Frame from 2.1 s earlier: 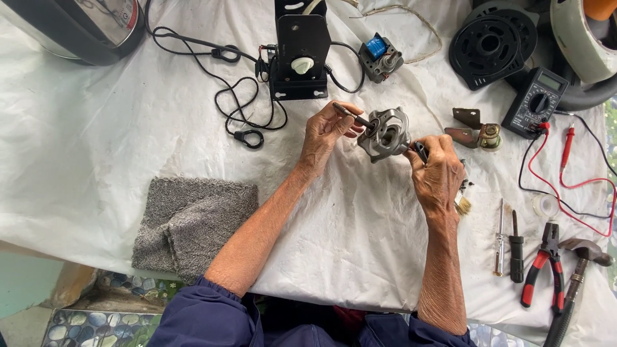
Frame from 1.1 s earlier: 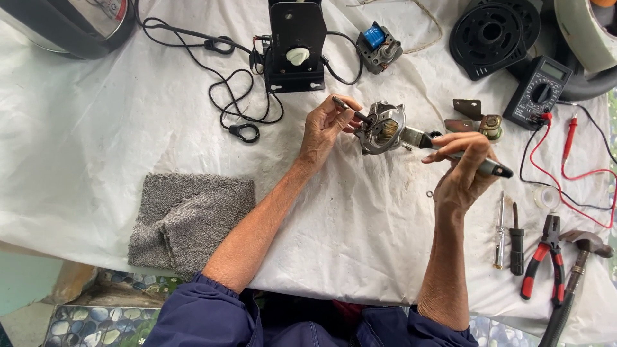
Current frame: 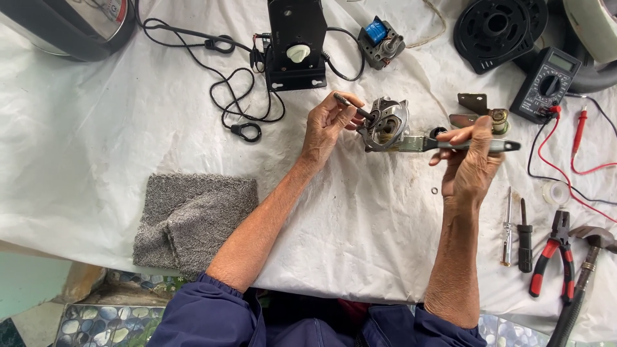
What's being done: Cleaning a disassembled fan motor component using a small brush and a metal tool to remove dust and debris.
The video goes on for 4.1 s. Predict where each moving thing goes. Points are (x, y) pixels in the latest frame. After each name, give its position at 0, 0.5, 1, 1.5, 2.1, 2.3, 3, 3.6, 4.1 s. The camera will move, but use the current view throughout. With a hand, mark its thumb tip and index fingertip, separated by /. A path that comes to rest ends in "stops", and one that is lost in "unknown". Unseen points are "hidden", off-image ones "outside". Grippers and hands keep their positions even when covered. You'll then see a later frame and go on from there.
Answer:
small black-handled paintbrush: (445, 145) (469, 141) (469, 145) (465, 150) (467, 146) (463, 146) (462, 146) (477, 146) (484, 146)
left hand: (356, 105)/(361, 103) (356, 107)/(360, 105) (355, 106)/(360, 106) (356, 107)/(360, 106) (357, 103)/(362, 103) (358, 104)/(361, 103) (356, 104)/(358, 103) (345, 100)/(349, 102) (341, 100)/(345, 100)
right hand: (489, 119)/(455, 144) (512, 131)/(469, 140) (509, 129)/(469, 145) (498, 129)/(463, 150) (493, 123)/(463, 146) (482, 121)/(459, 145) (487, 121)/(462, 146) (514, 129)/(477, 145) (529, 131)/(484, 145)

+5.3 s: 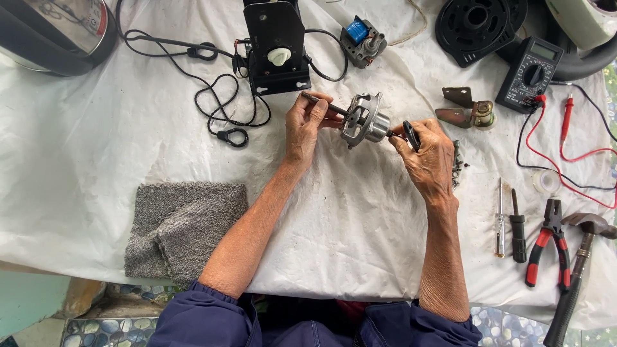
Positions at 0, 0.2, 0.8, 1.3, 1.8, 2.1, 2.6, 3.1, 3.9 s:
small black-handled paintbrush: (416, 143) (415, 142) (461, 147) (454, 140) (446, 135) (463, 155) (422, 144) stops
right hand: (389, 137)/(392, 131) (389, 137)/(393, 131) (481, 127)/(455, 130) (505, 128)/(460, 138) (486, 128)/(448, 137) (511, 126)/(474, 143) (402, 137)/(399, 132) stops

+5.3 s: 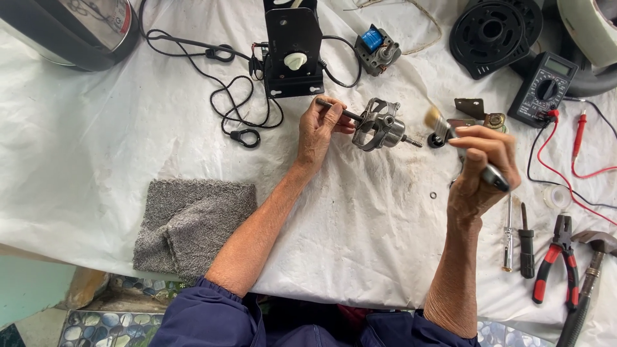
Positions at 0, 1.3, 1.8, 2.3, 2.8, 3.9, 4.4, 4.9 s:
small black-handled paintbrush: (465, 149) (461, 141) (456, 148) (482, 151) (466, 156) (440, 161) (438, 161) (471, 156)
right hand: (480, 146)/(454, 143) (511, 144)/(467, 141) (497, 134)/(457, 142) (520, 132)/(480, 147) (457, 131)/(449, 126) (414, 139)/(416, 138) (410, 142)/(414, 140) (450, 133)/(440, 137)

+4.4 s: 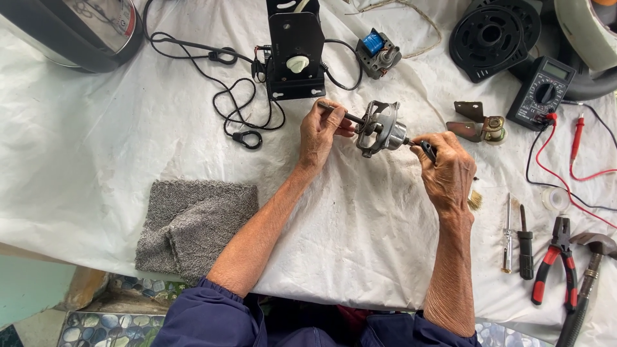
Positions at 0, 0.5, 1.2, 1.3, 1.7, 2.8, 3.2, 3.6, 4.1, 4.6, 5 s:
small black-handled paintbrush: (439, 163) (471, 158) (451, 149) (446, 150) (438, 144) (448, 164) (441, 170) stops
right hand: (411, 144)/(415, 142) (450, 135)/(441, 139) (488, 140)/(456, 150) (483, 138)/(452, 149) (480, 133)/(447, 144) (428, 140)/(423, 135) (412, 154)/(407, 145) (413, 160)/(403, 146) (415, 157)/(410, 146) (416, 153)/(410, 140) (412, 151)/(407, 144)

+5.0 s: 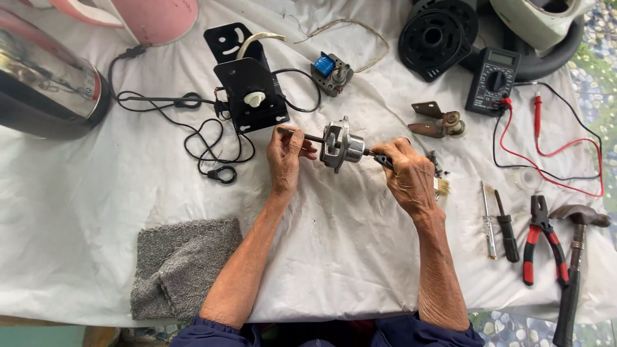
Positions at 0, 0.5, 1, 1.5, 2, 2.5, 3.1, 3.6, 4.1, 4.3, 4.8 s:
small black-handled paintbrush: (405, 172) (419, 164) (438, 166) (409, 157) (419, 149) (410, 153) (412, 149) (405, 177) (396, 182) stops
right hand: (380, 158)/(373, 153) (398, 147)/(389, 147) (494, 163)/(450, 162) (441, 142)/(420, 155) (454, 145)/(431, 150) (438, 149)/(419, 156) (451, 153)/(422, 156) (376, 158)/(374, 154) (366, 174)/(365, 171) stops

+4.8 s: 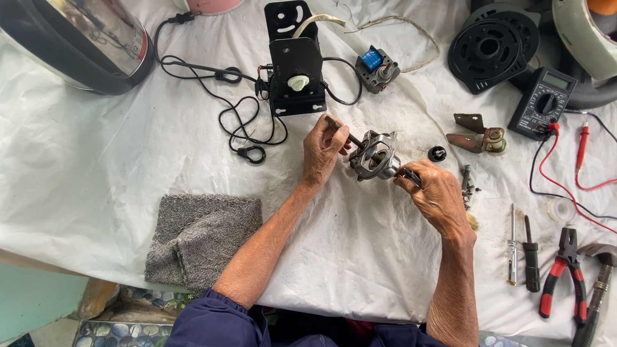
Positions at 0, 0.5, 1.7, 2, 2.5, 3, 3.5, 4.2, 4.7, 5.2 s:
metal fan motor housing with shaft: (375, 156) (376, 158) (378, 158) (378, 160) (379, 159) (378, 155) (377, 158) (432, 90) (431, 47) (424, 48)
small black-handled paintbrush: (428, 191) (428, 190) (436, 186) (438, 190) stops
left hand: (347, 126)/(344, 130) (353, 130)/(350, 133) (353, 129)/(351, 132) (353, 130)/(351, 133) (355, 131)/(354, 141) (335, 117)/(352, 136) (333, 116)/(350, 128) (333, 116)/(349, 126) (335, 116)/(351, 126) (340, 119)/(352, 129)
right hand: (393, 180)/(397, 176) (394, 182)/(399, 181) (411, 171)/(415, 157) (411, 172)/(414, 159) (403, 165)/(420, 133) (376, 180)/(395, 126) (365, 184)/(383, 126) (412, 105)/(446, 69) (412, 46)/(449, 26) (421, 37)/(450, 21)

